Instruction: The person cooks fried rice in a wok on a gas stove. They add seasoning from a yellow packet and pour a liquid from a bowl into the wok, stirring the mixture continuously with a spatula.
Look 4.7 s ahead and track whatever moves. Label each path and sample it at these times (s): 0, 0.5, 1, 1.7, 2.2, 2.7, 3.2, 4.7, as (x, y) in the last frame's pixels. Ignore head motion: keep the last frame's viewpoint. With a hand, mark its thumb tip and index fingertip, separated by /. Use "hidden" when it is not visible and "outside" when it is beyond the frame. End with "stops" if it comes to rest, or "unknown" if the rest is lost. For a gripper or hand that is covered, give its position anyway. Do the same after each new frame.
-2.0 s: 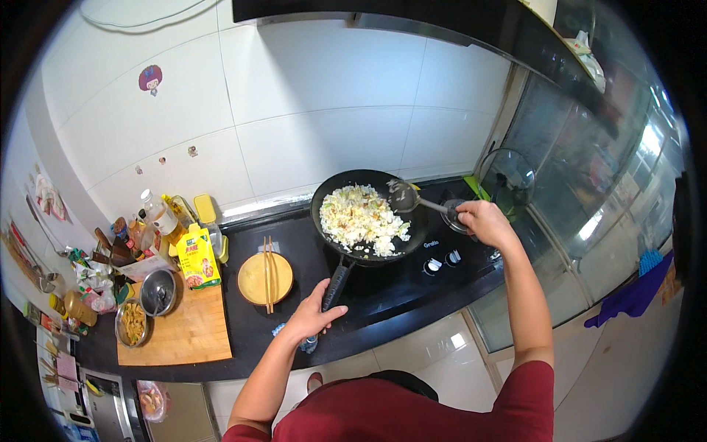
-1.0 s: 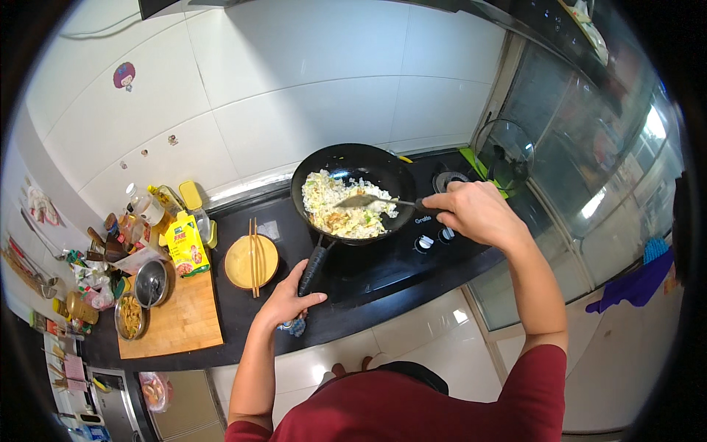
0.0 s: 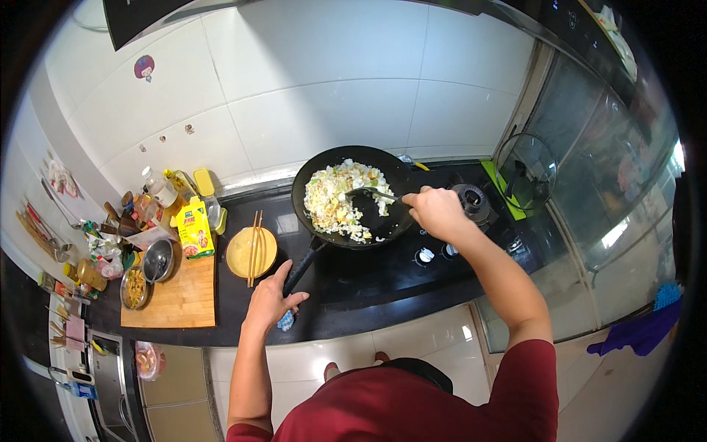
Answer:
metal spatula with black handle: (391, 197) (394, 186) (386, 199) (390, 183) (384, 191) (374, 178) (383, 220) (385, 200)
pair of wooden chopsticks: (255, 249) (255, 249) (255, 249) (255, 249) (255, 249) (255, 249) (252, 244) (192, 293)
left hand: (304, 295)/(290, 261) (305, 300)/(291, 265) (307, 301)/(290, 265) (306, 302)/(289, 269) (308, 299)/(291, 268) (312, 300)/(293, 266) (254, 266)/(241, 261) (249, 267)/(254, 267)
right hand: (417, 210)/(414, 206) (418, 187)/(413, 188) (433, 215)/(421, 201) (426, 194)/(411, 183) (425, 204)/(412, 190) (400, 184)/(394, 182) (430, 234)/(418, 220) (412, 207)/(406, 207)

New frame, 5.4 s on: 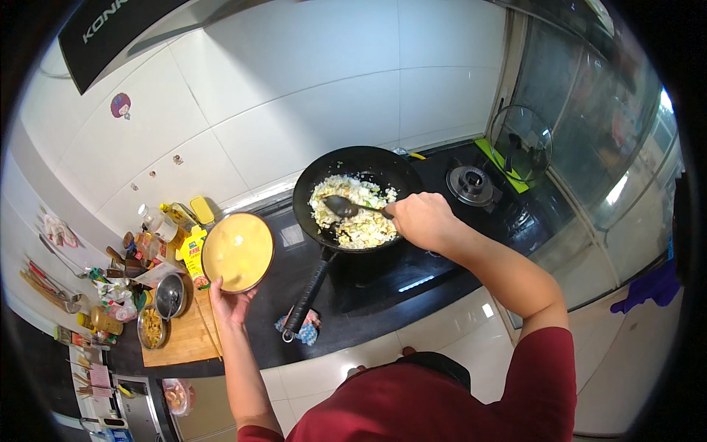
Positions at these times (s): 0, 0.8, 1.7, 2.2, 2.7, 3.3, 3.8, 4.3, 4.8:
metal spatula with black handle: (376, 210) (402, 211) (383, 196) (434, 180) (404, 217) (382, 212) (394, 200) (407, 188) (389, 196)
yellow bowl with dark rim: (237, 253) (344, 184) (342, 183) (340, 186) (350, 194) (343, 194) (338, 188) (331, 181) (326, 181)
left hand: (222, 277)/(233, 262) (353, 185)/(315, 170) (314, 173)/(301, 173) (338, 190)/(309, 169) (358, 189)/(325, 178) (335, 172)/(315, 183) (313, 169)/(304, 176) (322, 171)/(295, 168) (330, 167)/(297, 167)
right hand: (405, 218)/(403, 221) (418, 211)/(409, 212) (428, 222)/(408, 207) (460, 187)/(454, 186) (420, 209)/(408, 214) (398, 235)/(389, 215) (439, 217)/(416, 205) (447, 204)/(431, 192) (406, 195)/(398, 193)

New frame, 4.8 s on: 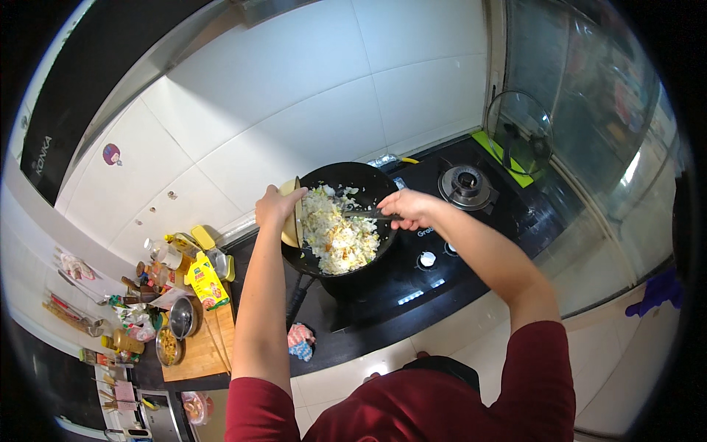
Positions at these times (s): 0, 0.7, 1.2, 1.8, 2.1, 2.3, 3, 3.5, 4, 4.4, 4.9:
metal spatula with black handle: (367, 214) (402, 205) (368, 227) (358, 228) (361, 205) (359, 214) (364, 218) (365, 216) (366, 218) (371, 218) (365, 220)
yellow bowl with dark rim: (292, 212) (298, 221) (305, 223) (306, 210) (301, 206) (310, 209) (300, 214) (295, 220) (297, 215) (308, 215) (300, 213)
left hand: (305, 192)/(277, 194) (317, 200)/(289, 198) (319, 200)/(297, 208) (299, 186)/(295, 196) (304, 191)/(286, 188) (305, 192)/(294, 191) (287, 203)/(275, 194) (263, 213)/(269, 209) (273, 220)/(269, 202) (296, 222)/(284, 196) (289, 221)/(276, 197)
right hand: (383, 212)/(377, 210) (418, 197)/(425, 205) (384, 221)/(379, 228) (404, 248)/(386, 237) (413, 229)/(387, 217) (407, 232)/(382, 219) (423, 231)/(396, 221) (423, 233)/(397, 223) (426, 231)/(398, 225) (427, 225)/(402, 218) (423, 232)/(402, 222)

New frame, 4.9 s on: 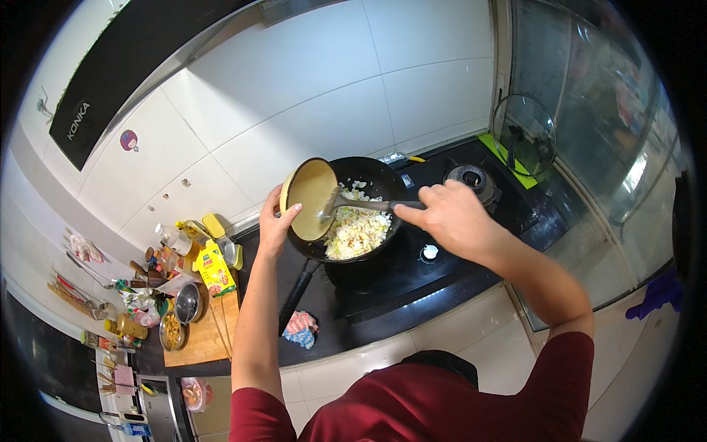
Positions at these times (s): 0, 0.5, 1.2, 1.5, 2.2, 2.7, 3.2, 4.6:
metal spatula with black handle: (370, 204) (392, 234) (409, 175) (374, 197) (365, 237) (400, 168) (334, 204) (380, 209)
yellow bowl with dark rim: (309, 200) (271, 211) (271, 230) (269, 227) (270, 222) (270, 226) stops
left hand: (298, 206)/(287, 184) (237, 223)/(250, 214) (232, 246)/(251, 235) (230, 242)/(249, 233) (231, 234)/(250, 225) (230, 239)/(250, 231) (222, 244)/(243, 233) (223, 246)/(245, 235)
right hand: (425, 218)/(405, 208) (442, 230)/(424, 227) (429, 182)/(426, 174) (398, 200)/(393, 195) (396, 249)/(387, 242) (425, 174)/(421, 164) (365, 204)/(354, 197) (407, 200)/(403, 199)

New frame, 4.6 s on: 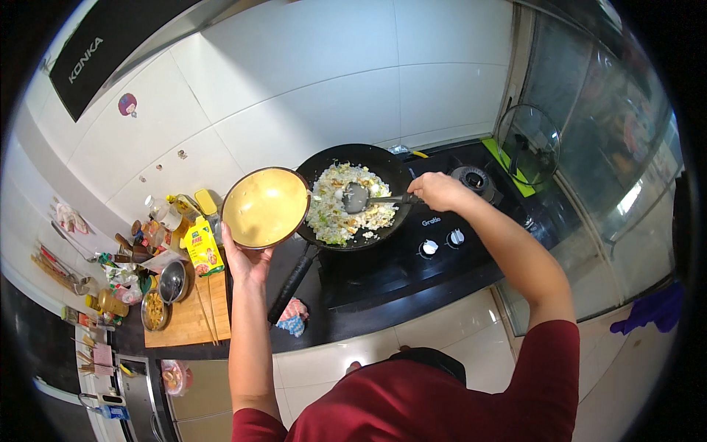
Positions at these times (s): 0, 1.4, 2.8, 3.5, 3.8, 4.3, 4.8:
metal spatula with black handle: (387, 200) (392, 194) (411, 179) (381, 190) (383, 181) (386, 196) (384, 200)
yellow bowl with dark rim: (266, 208) (280, 204) (277, 202) (276, 198) (302, 188) (326, 184) (319, 186)
left hand: (221, 223)/(244, 213) (238, 214)/(259, 209) (234, 214)/(256, 208) (243, 204)/(254, 201) (292, 194)/(276, 177) (327, 195)/(305, 165) (315, 190)/(295, 173)
right hand: (416, 194)/(411, 192) (413, 194)/(410, 193) (439, 173)/(436, 166) (432, 201)/(415, 193) (434, 208)/(422, 195) (437, 220)/(420, 202) (432, 235)/(419, 215)

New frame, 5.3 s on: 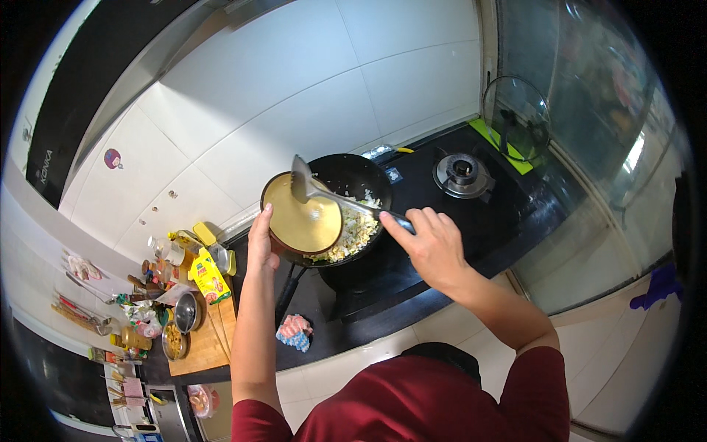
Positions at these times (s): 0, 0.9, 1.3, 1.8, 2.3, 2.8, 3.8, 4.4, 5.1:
metal spatula with black handle: (349, 202) (350, 205) (356, 198) (346, 214) (346, 209) (362, 201) (354, 211) (311, 229) (333, 224)
yellow bowl with dark rim: (302, 213) (292, 216) (291, 215) (293, 218) (297, 216) (279, 212) (279, 193) (279, 193) (278, 200)
left hand: (267, 203)/(278, 204) (243, 213)/(271, 208) (245, 211)/(271, 210) (248, 211)/(273, 213) (250, 209)/(277, 207) (250, 210)/(252, 210) (260, 210)/(246, 185) (236, 216)/(249, 203) (240, 220)/(249, 205)
right hand: (412, 235)/(389, 216) (412, 229)/(392, 212) (414, 230)/(396, 211) (406, 238)/(388, 220) (404, 240)/(387, 220) (412, 241)/(404, 217) (414, 249)/(399, 227) (379, 273)/(363, 248) (392, 268)/(378, 245)

